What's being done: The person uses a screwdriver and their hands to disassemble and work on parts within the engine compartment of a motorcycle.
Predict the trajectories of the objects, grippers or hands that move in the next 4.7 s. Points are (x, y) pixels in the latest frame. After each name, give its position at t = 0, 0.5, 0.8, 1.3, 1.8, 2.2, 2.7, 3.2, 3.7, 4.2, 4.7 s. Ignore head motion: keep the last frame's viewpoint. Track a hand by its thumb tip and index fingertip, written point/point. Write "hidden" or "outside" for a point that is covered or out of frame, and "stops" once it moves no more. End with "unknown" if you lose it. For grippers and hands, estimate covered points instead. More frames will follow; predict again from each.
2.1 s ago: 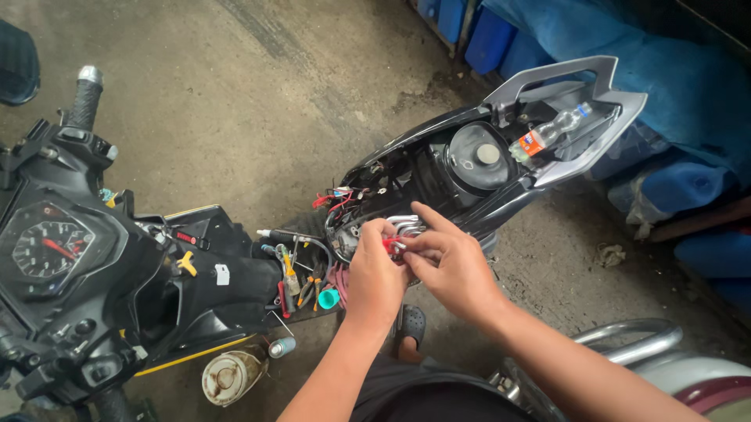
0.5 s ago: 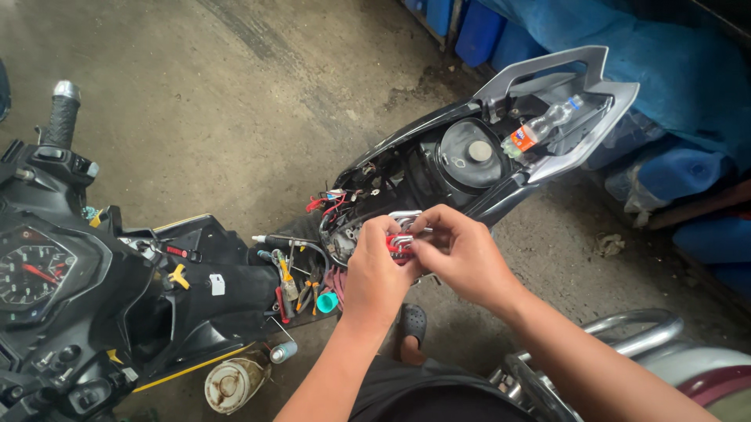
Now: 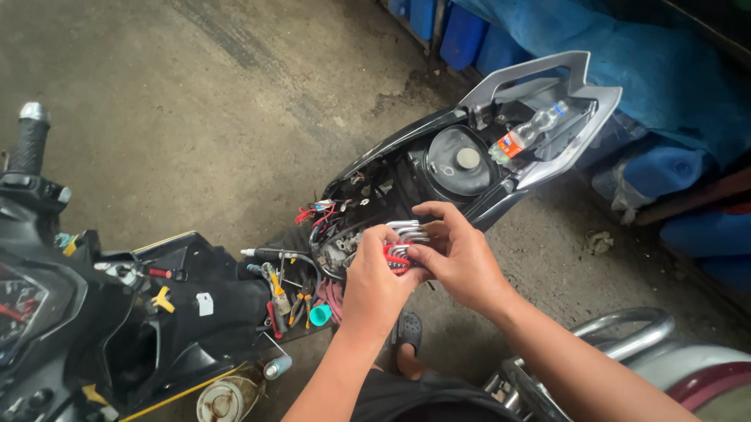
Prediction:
hex key set in red holder: (401, 249) (430, 178) (456, 153) (451, 148) (466, 145) (461, 143) (463, 139) (473, 133) (489, 127) (477, 136) (477, 136)
left hand: (431, 268)/(391, 237) (434, 170)/(418, 151) (392, 200)/(376, 182) (331, 302)/(322, 294) (328, 311)/(318, 304) (325, 313)/(316, 307) (330, 312)/(323, 306) (337, 307)/(331, 301) (335, 305)/(329, 299) (333, 310)/(328, 305) (331, 318)/(327, 313)
right hand: (411, 249)/(418, 210) (430, 215)/(448, 183) (449, 169)/(470, 146) (447, 168)/(461, 143) (472, 159)/(477, 139) (458, 167)/(473, 136) (452, 148)/(476, 134) (459, 134)/(485, 126) (482, 129)/(509, 121) (469, 136)/(489, 121) (446, 180)/(447, 176)

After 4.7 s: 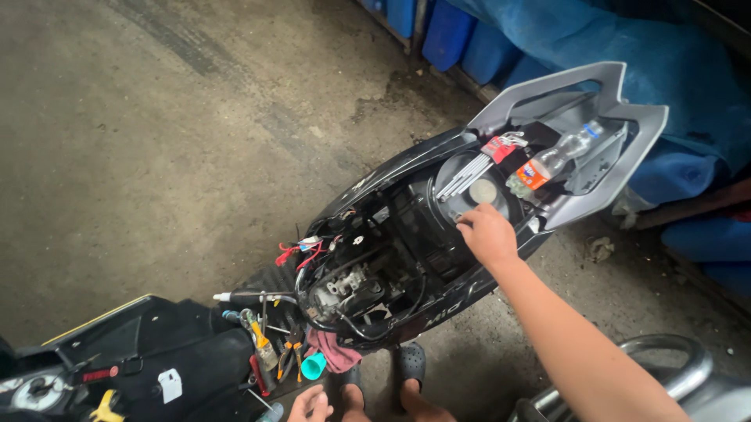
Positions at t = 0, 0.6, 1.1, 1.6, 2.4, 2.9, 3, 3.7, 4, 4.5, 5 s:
left hand: (325, 389)/(319, 379) (324, 398)/(322, 388) (313, 377)/(312, 369) (309, 356)/(300, 348) (335, 265)/(333, 249) (335, 263)/(333, 253) (334, 264)/(332, 255) (322, 253)/(323, 246) (307, 249)/(308, 243) stops
right hand: (459, 226)/(460, 220) (446, 213)/(452, 205) (451, 236)/(451, 224) (368, 334)/(370, 324) (368, 256)/(376, 262) (385, 248)/(401, 255) (388, 247)/(400, 254) (393, 244)/(395, 242) stops

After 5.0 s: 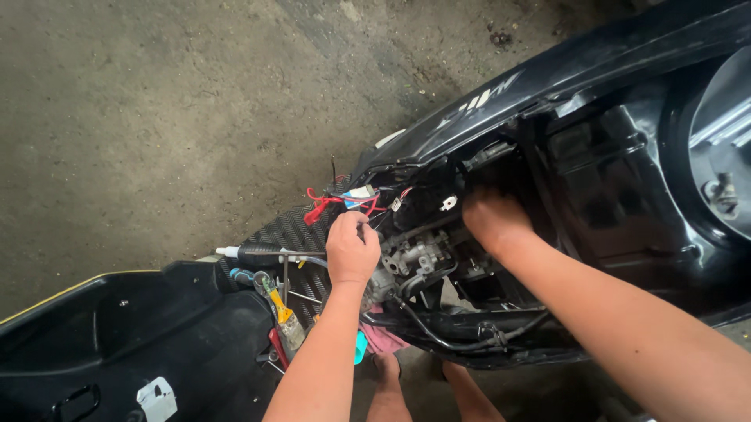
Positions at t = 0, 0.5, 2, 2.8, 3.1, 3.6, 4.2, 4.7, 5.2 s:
left hand: (367, 226)/(366, 221) (370, 226)/(368, 222) (419, 230)/(426, 215) (464, 204)/(466, 190) (465, 209)/(466, 190) (466, 208)/(469, 192) (469, 205)/(470, 189) (465, 208)/(464, 185) (465, 209)/(464, 187)
right hand: (482, 214)/(483, 207) (481, 210)/(481, 210) (487, 197)/(479, 211) (470, 193)/(473, 206) (474, 197)/(473, 206) stops

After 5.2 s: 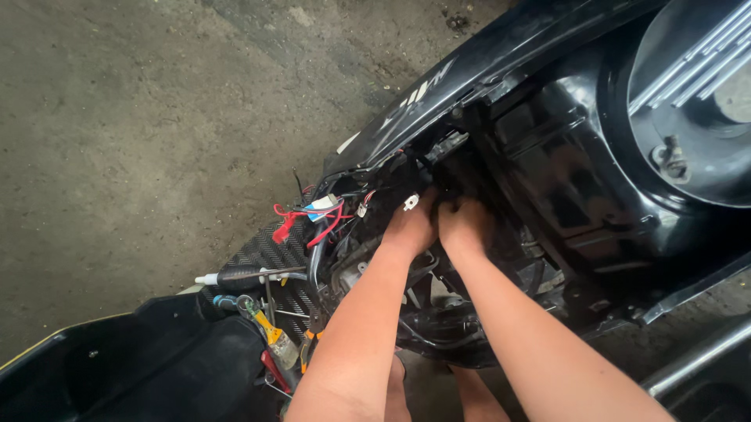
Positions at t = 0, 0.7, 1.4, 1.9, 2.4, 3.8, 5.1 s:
dark rubber hose: (365, 249) (365, 249) (365, 249) (365, 249) (368, 265) (357, 255) (333, 232)
left hand: (442, 213)/(439, 188) (446, 203)/(446, 193) (451, 198)/(441, 202) (436, 197)/(434, 202) (365, 268)/(360, 253) (334, 267)/(321, 257) (302, 267)/(293, 264)
right hand: (450, 201)/(454, 207) (459, 197)/(461, 206) (461, 197)/(462, 206) (460, 198)/(465, 194) (422, 209)/(427, 201) (386, 229)/(389, 224) (387, 282)/(375, 284)

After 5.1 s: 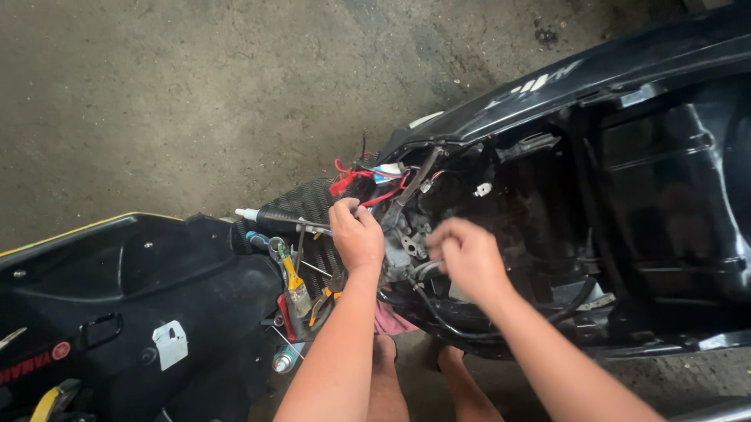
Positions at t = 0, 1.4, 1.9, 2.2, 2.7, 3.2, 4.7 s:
left hand: (363, 209)/(355, 203) (404, 215)/(378, 206) (403, 213)/(378, 206) (402, 210)/(378, 205) (400, 208)/(376, 204) stops
right hand: (448, 242)/(435, 241) (474, 248)/(468, 249) (470, 216)/(461, 205) (469, 212)/(463, 206) (465, 213)/(469, 205) (471, 214)/(466, 199) (471, 209)/(465, 198)

